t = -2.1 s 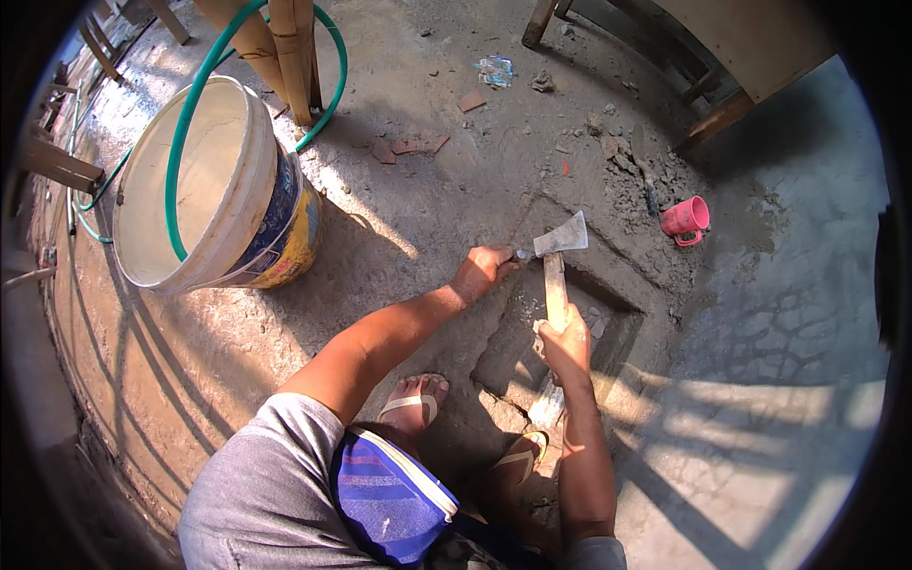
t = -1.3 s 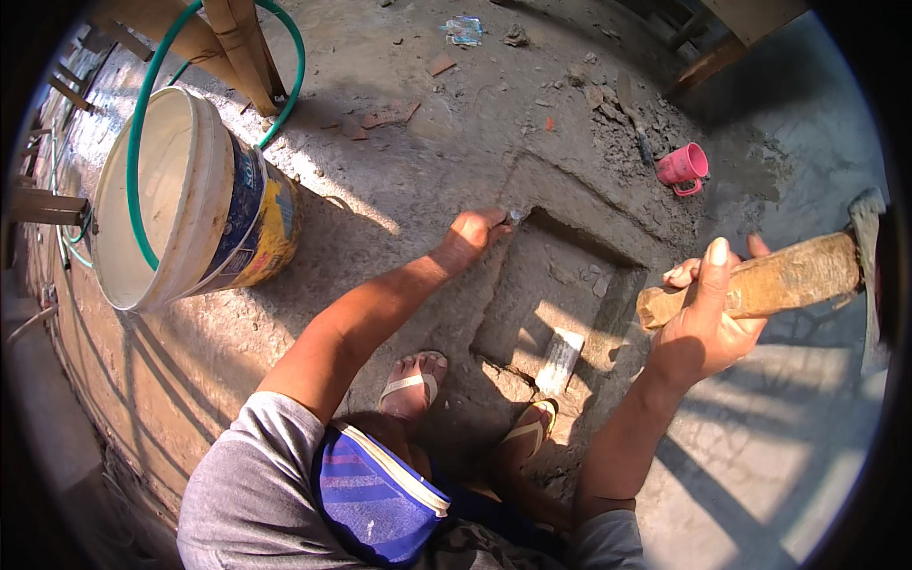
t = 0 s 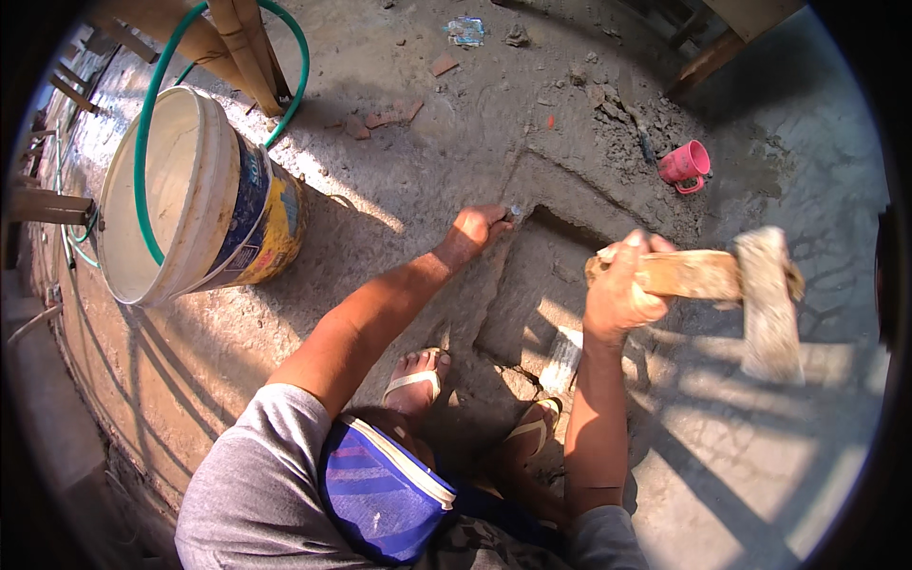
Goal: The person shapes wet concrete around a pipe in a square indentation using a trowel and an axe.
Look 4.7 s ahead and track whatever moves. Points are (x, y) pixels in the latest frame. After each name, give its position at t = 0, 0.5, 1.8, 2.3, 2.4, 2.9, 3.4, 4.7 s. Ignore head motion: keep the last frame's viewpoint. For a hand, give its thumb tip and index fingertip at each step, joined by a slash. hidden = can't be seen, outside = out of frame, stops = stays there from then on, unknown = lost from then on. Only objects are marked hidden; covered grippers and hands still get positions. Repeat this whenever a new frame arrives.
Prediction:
wooden-handled axe: (708, 275) (789, 279) (546, 254) (560, 248) (542, 246) (529, 238) (599, 247) (596, 233)
metal chisel: (509, 217) (509, 217) (485, 206) (502, 210) (500, 210) (500, 220) (502, 218) (507, 233)
left hand: (511, 226)/(504, 220) (511, 228)/(506, 220) (494, 215)/(488, 211) (504, 223)/(498, 214) (502, 224)/(495, 215) (503, 227)/(497, 219) (504, 230)/(499, 221) (506, 243)/(499, 234)
right hand: (630, 239)/(651, 235) (690, 215)/(710, 216) (520, 299)/(530, 294) (531, 286)/(538, 293) (522, 288)/(529, 294) (532, 290)/(546, 288) (562, 268)/(575, 259) (569, 287)/(581, 279)

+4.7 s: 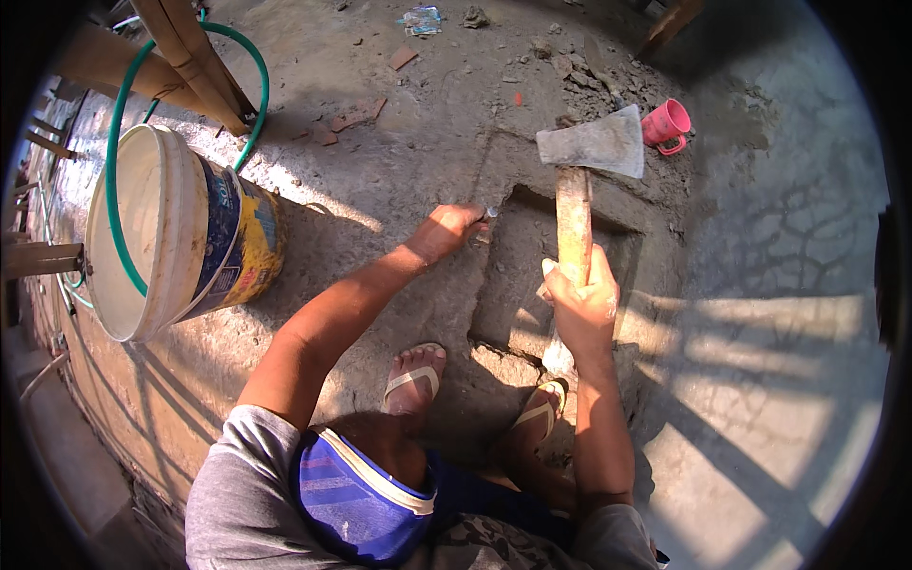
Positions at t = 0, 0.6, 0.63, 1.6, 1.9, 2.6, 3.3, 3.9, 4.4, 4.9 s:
wooden-handled axe: (573, 207) (641, 196) (697, 203) (539, 229) (662, 274) (564, 234) (644, 258) (556, 239) (608, 260) (616, 250)
metal chisel: (486, 218) (476, 217) (479, 218) (487, 224) (487, 222) (471, 188) (503, 212) (493, 211) (492, 214) (486, 214)
left hand: (486, 229)/(477, 220) (475, 228)/(469, 220) (478, 229)/(473, 221) (484, 243)/(483, 234) (486, 233)/(482, 224) (476, 198)/(472, 194) (499, 222)/(496, 213) (491, 222)/(490, 211) (492, 226)/(489, 217) (488, 225)/(484, 217)
right hand: (550, 267)/(563, 256) (584, 242)/(599, 227) (606, 240)/(622, 227) (528, 284)/(539, 277) (578, 261)/(588, 252) (536, 268)/(540, 268) (577, 256)/(598, 249) (533, 275)/(547, 274) (554, 261)/(566, 255) (555, 252)/(565, 247)

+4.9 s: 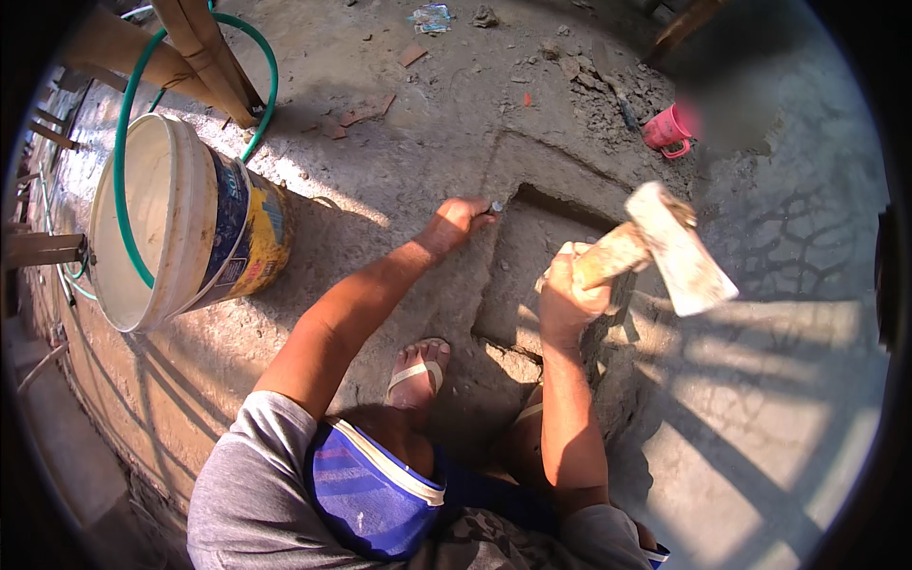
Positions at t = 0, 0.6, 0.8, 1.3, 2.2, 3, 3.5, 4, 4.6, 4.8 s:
wooden-handled axe: (620, 249) (557, 222) (526, 245) (503, 260) (688, 268) (604, 237) (571, 216) (537, 228) (527, 215) (671, 167)
metal chisel: (490, 211) (460, 199) (466, 195) (472, 203) (500, 213) (487, 169) (507, 186) (508, 193) stops
left hand: (492, 222)/(488, 213) (468, 199)/(467, 199) (477, 202)/(474, 200) (479, 213)/(472, 207) (495, 224)/(484, 211) (494, 177)/(491, 177) (505, 198)/(502, 189) (506, 203)/(504, 195) stops
right hand: (560, 250)/(569, 246) (530, 264)/(537, 261) (508, 283)/(513, 290) (488, 300)/(494, 303) (615, 253)/(629, 252) (568, 264)/(573, 260) (548, 262)/(555, 269) (531, 269)/(544, 264) (522, 261)/(534, 257) (611, 198)/(627, 191)

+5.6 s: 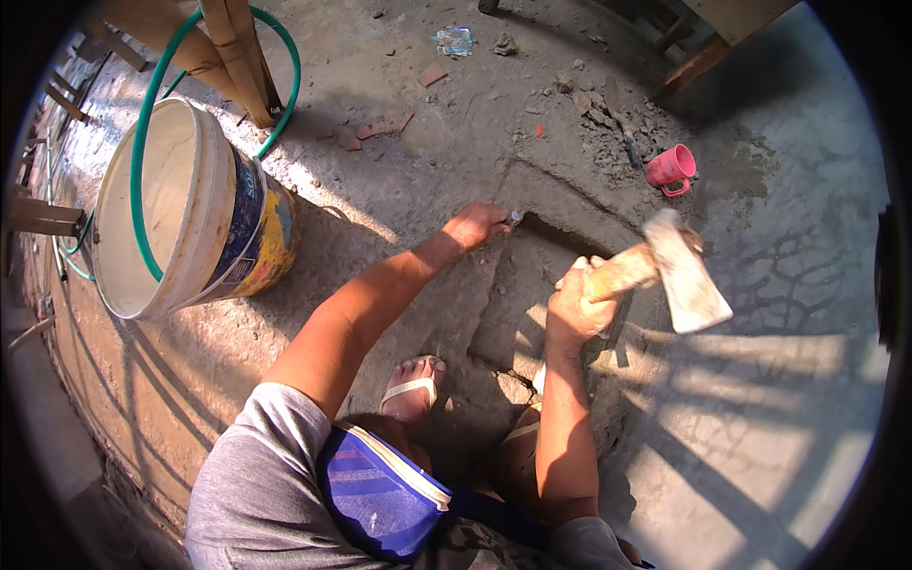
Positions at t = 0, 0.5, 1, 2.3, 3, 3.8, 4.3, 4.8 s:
wooden-handled axe: (633, 268) (720, 292) (754, 280) (521, 234) (582, 235) (517, 284) (538, 280) (604, 213)
metal chisel: (510, 219) (505, 222) (505, 219) (493, 224) (494, 221) (481, 218) (489, 187) (505, 196)
left hand: (509, 231)/(507, 221) (503, 234)/(501, 224) (502, 232)/(501, 223) (498, 238)/(496, 229) (495, 234)/(493, 224) (490, 226)/(486, 222) (497, 200)/(493, 193) (508, 207)/(502, 200)
right hand: (571, 265)/(589, 259) (649, 243)/(661, 241) (662, 235)/(678, 229) (519, 287)/(531, 276) (539, 263)/(553, 262) (495, 315)/(502, 319) (512, 301)/(512, 313) (573, 256)/(581, 260)

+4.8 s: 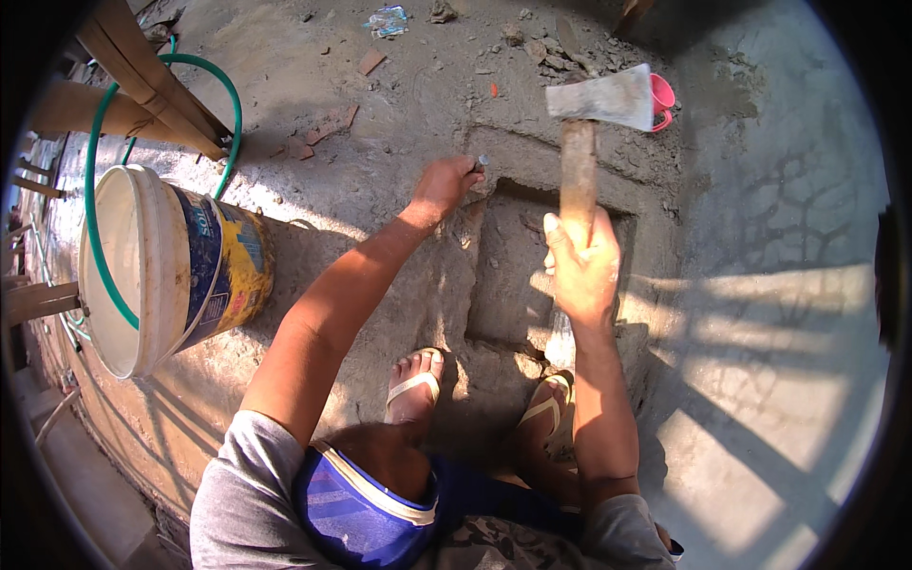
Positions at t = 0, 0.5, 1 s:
wooden-handled axe: (579, 164) (533, 162) (516, 167)
right hand: (551, 219)/(563, 223) (528, 220)/(543, 215) (518, 223)/(531, 211)

